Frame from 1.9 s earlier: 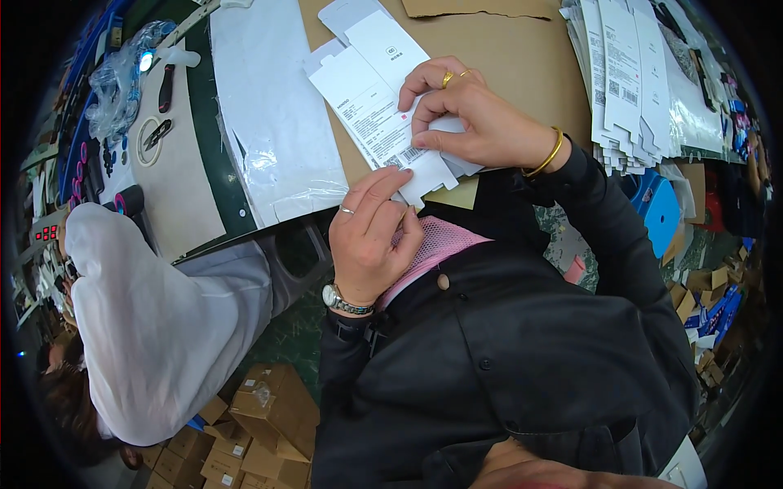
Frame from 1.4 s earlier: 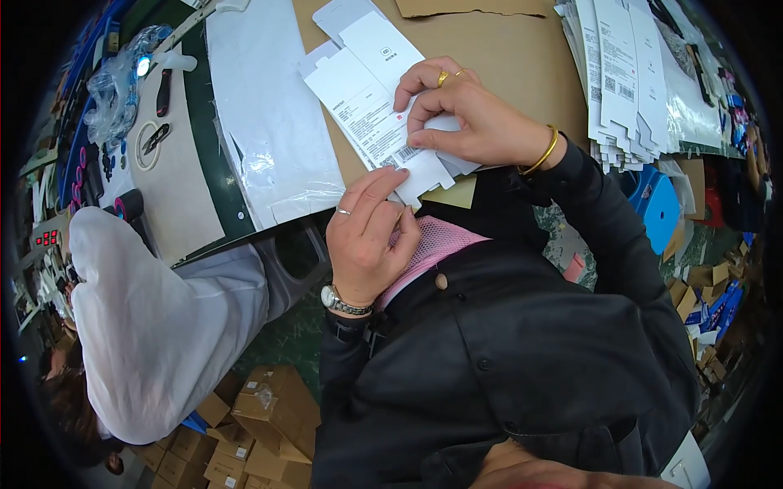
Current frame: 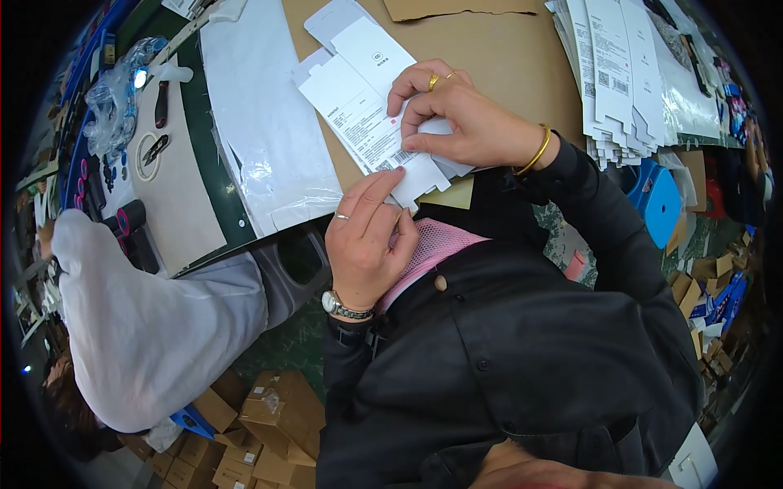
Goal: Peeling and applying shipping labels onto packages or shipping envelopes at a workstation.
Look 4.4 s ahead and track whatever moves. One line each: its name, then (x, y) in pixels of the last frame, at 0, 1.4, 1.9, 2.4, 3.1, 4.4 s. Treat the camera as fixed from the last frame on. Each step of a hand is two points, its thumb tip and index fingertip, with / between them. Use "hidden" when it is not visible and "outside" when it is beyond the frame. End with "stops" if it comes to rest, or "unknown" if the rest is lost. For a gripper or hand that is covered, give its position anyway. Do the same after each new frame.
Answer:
white flat carton blank: (377, 108) (377, 108) (396, 109) (388, 100) (601, 49) (629, 66)
yellow label backing strip: (445, 197) (435, 219) (432, 220) (413, 219) (402, 229) (430, 183)
small barcode label: (403, 155) (419, 135) (419, 139) (406, 144) (594, 95) (629, 97)
small barcode label: hidden hidden hidden hidden (390, 243) (433, 200)
small barcode label: hidden hidden hidden hidden (353, 229) (383, 192)
left hand: (401, 212)/(396, 214) (417, 214)/(409, 206) (401, 209)/(392, 197) (396, 205)/(394, 201) (372, 209)/(375, 211) (396, 177)/(396, 166)
right hand: (409, 144)/(414, 143) (419, 105)/(416, 70) (451, 112)/(455, 80) (438, 120)/(451, 91) (650, 107)/(653, 85) (460, 195)/(454, 173)

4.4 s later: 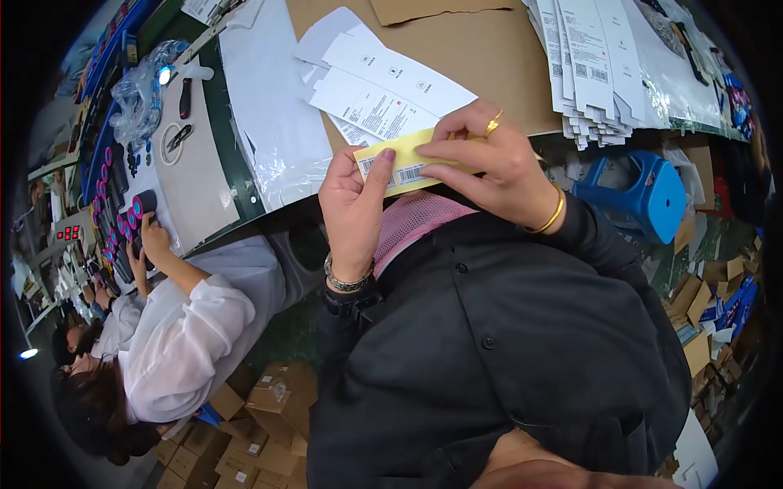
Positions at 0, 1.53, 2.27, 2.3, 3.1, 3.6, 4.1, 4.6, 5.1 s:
white flat carton blank: (389, 98) (367, 98) stops
yellow label backing strip: (410, 159) (410, 179) (418, 173) (416, 173) (420, 185) stops
small barcode label: (412, 174) (410, 125) (386, 142) (385, 141) (388, 136) (388, 133) stops
left hand: (381, 155)/(382, 146) (376, 185)/(371, 175) (389, 182)/(383, 175) (388, 182)/(382, 175) stops
right hand: (436, 168)/(427, 148) (424, 123)/(422, 116) (392, 136)/(398, 131) (391, 136)/(397, 130) (399, 134)/(405, 126) (398, 132)/(402, 124) (395, 130)/(399, 121) stops

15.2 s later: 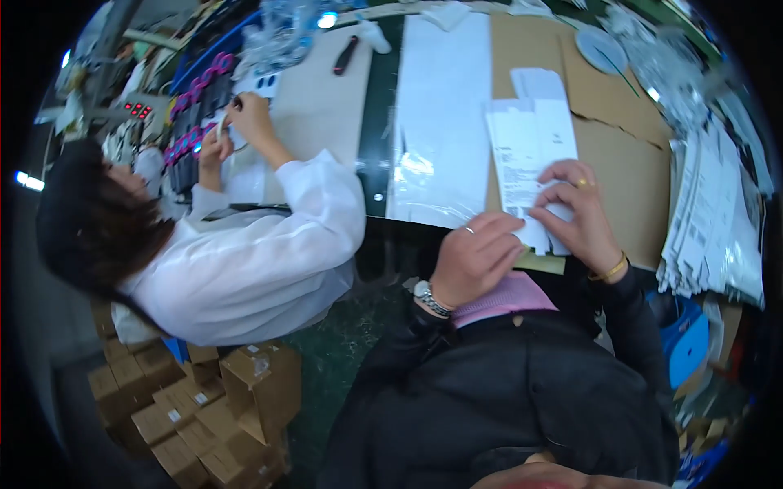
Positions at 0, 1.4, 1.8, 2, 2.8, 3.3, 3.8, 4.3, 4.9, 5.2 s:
white flat carton blank: (538, 165) (538, 165) (541, 163) (542, 166) (702, 196) (707, 209) stops
yellow label backing strip: (536, 262) (534, 266) (530, 262) (533, 261) (528, 261) (527, 273) (527, 266) (529, 252) (526, 246) (526, 241)
small barcode label: hidden (530, 204) (532, 199) (531, 201) (686, 224) (696, 232) stops
small barcode label: hidden hidden hidden hidden (464, 249) (497, 260) (526, 258) stops
left hand: (518, 246)/(516, 239) (520, 243)/(516, 238) (515, 235)/(508, 230) (509, 235)/(504, 230) (485, 238)/(484, 232) (500, 242)/(504, 237) (511, 245)/(519, 238) (514, 239)/(522, 231) (511, 240)/(519, 233) (519, 241)/(526, 232)
right hand: (537, 216)/(547, 208) (538, 197)/(540, 157) (570, 202)/(585, 173) (572, 209)/(584, 180) (713, 250)/(724, 237) (548, 279)/(550, 239) (543, 266)/(546, 249) (547, 253)/(550, 238) (542, 254)/(546, 241) (543, 252)/(545, 242)

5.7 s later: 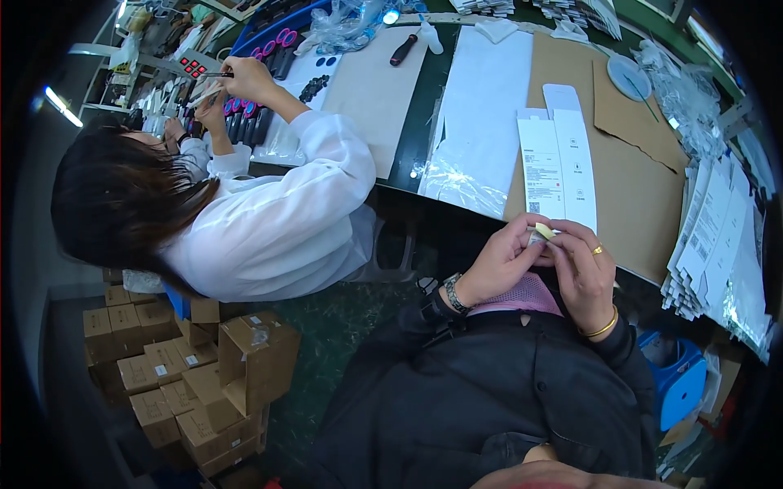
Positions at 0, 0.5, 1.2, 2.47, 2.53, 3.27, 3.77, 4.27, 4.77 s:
yellow label backing strip: (543, 235) (551, 235) (545, 260) stops
small barcode label: (536, 238) (537, 241) (554, 211) (544, 215) (544, 214) (544, 214) (543, 214) (542, 213) hidden
left hand: (543, 246)/(551, 222) (542, 242)/(544, 224) (521, 254)/(514, 250) stops
right hand: (557, 248)/(558, 240) (556, 249)/(559, 241) (565, 212)/(569, 207) (553, 213)/(557, 211) (553, 212)/(557, 210) unknown

